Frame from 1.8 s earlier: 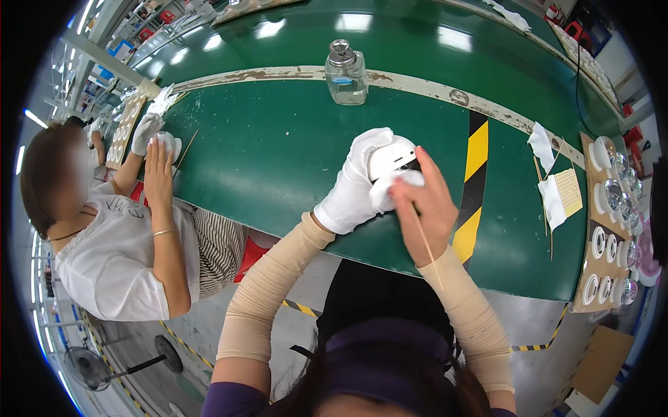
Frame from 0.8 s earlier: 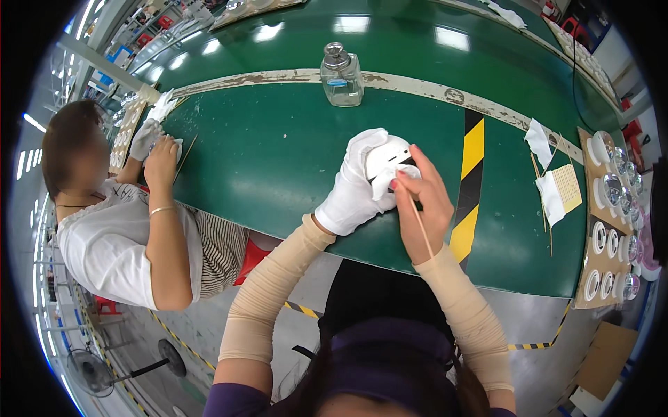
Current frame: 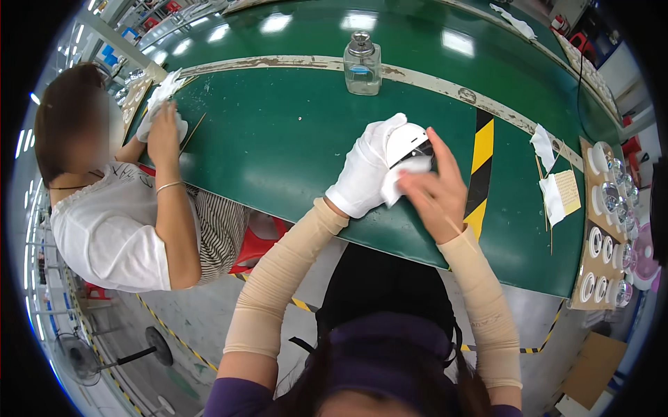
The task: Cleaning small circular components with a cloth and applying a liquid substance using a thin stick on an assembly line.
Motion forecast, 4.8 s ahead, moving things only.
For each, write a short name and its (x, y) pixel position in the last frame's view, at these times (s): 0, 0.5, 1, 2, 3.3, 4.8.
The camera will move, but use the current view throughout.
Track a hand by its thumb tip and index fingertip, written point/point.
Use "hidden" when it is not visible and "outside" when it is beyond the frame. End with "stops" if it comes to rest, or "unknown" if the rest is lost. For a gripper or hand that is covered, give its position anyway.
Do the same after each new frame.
white cleaning cloth: (400, 178) (392, 181) (437, 141) (429, 158) (421, 163) (422, 168)
thin wooden stick: (449, 219) (440, 211) (475, 192) (480, 181) (475, 205) (469, 194)
left hand: (415, 175)/(399, 115) (418, 181)/(399, 121) (427, 179)/(407, 118) (427, 178)/(403, 125) (417, 178)/(398, 119) (426, 179)/(422, 124)
right hand: (407, 174)/(410, 167) (409, 171)/(404, 169) (428, 156)/(428, 150) (429, 166)/(428, 163) (422, 171)/(419, 170) (424, 168)/(419, 164)

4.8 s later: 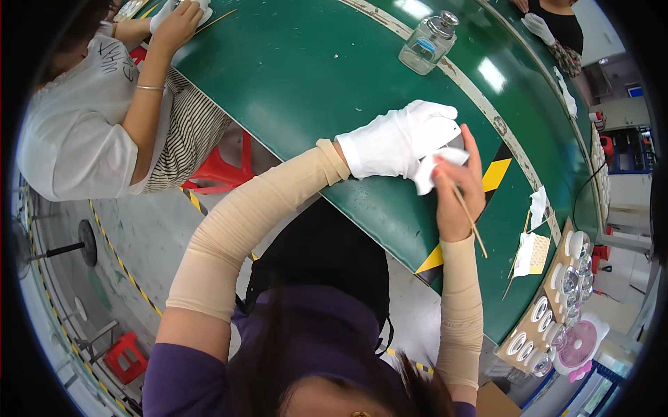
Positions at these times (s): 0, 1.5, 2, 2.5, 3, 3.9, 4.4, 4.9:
white round component with clear dome: (439, 141) (430, 142) (432, 141) (432, 142) (439, 141) (426, 151) stops
white cleaning cloth: (435, 167) (466, 156) (451, 144) (434, 167) (460, 169) (457, 171) (451, 171) (437, 176)
thin wooden stick: (468, 214) (498, 198) (490, 203) (467, 221) (485, 226) (468, 212) (473, 210) (462, 205)
left hand: (431, 179)/(456, 127) (414, 182)/(411, 91) (432, 178)/(441, 113) (429, 176)/(450, 113) (427, 176)/(456, 100) (421, 184)/(452, 128) (422, 183)/(450, 126) (419, 180)/(445, 124)
right hand: (436, 168)/(434, 161) (477, 155)/(475, 143) (451, 148)/(451, 144) (439, 163)/(445, 164) (475, 174)/(479, 161) (438, 162)/(446, 162) (444, 153)/(448, 159) (441, 155)/(445, 158)

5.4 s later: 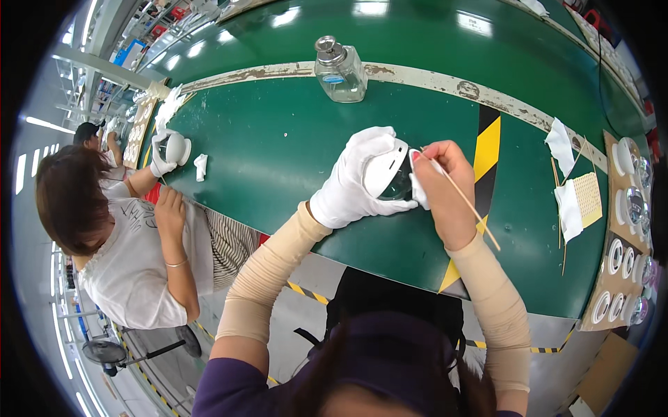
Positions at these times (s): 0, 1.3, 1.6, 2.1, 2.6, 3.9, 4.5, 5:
white cleaning cloth: (419, 182) (414, 172) (414, 175) (421, 165) (415, 157) (443, 158) (435, 162) (435, 162)
thin wooden stick: (459, 195) (459, 220) (464, 205) (466, 195) (451, 212) (472, 222) (488, 206) (464, 208)
left hand: (407, 205)/(391, 141) (408, 203)/(397, 137) (406, 206)/(393, 142) (395, 208)/(394, 144) (398, 203)/(395, 142) (407, 205)/(387, 127) (408, 200)/(413, 150) (404, 195)/(404, 130)
right hand: (410, 157)/(420, 160) (413, 175)/(411, 176) (414, 168)/(414, 166) (420, 154)/(414, 155) (412, 177)/(414, 162) (453, 176)/(456, 158) (462, 178)/(459, 169) (430, 192)/(418, 182)

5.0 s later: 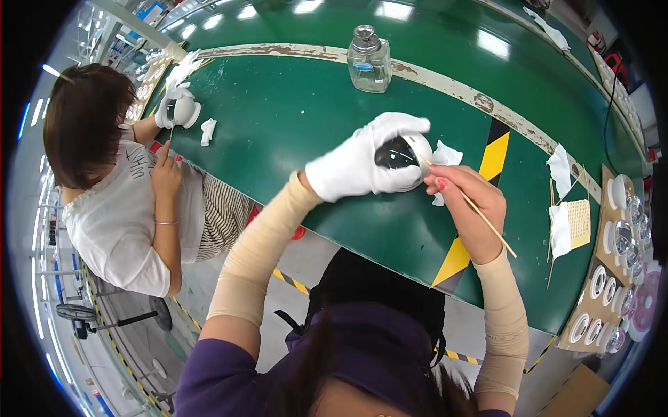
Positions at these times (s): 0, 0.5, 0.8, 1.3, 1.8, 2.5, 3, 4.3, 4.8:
white round component with clear dome: (403, 155) (408, 158) (407, 159) (409, 158) (409, 159) (417, 155) (415, 157) stops
thin wooden stick: (470, 203) (456, 217) (453, 215) (454, 201) (459, 202) (458, 203) (457, 221) (459, 206) (469, 220)
left hand: (412, 184)/(423, 122) (419, 194)/(422, 128) (420, 193)/(421, 130) (421, 194)/(421, 132) (423, 188)/(423, 127) (418, 185)/(431, 137) stops
right hand: (440, 183)/(429, 172) (432, 185)/(433, 176) (429, 188)/(432, 180) (429, 176)/(431, 168) (430, 169)/(431, 162) (433, 166)/(436, 160) (432, 183)/(436, 176) (432, 171)/(436, 168) (447, 182)/(449, 173)

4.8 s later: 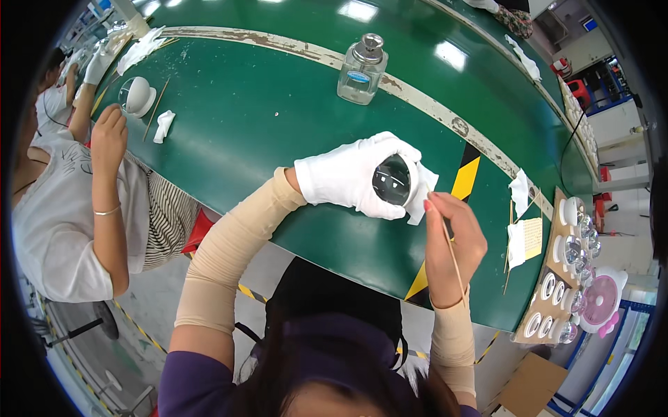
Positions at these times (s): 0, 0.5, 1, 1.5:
thin wooden stick: (449, 245) (427, 259) (431, 246) (434, 248)
right hand: (430, 208)/(433, 200) (409, 223)/(412, 217) (414, 204)/(416, 197) (413, 206)/(416, 200)

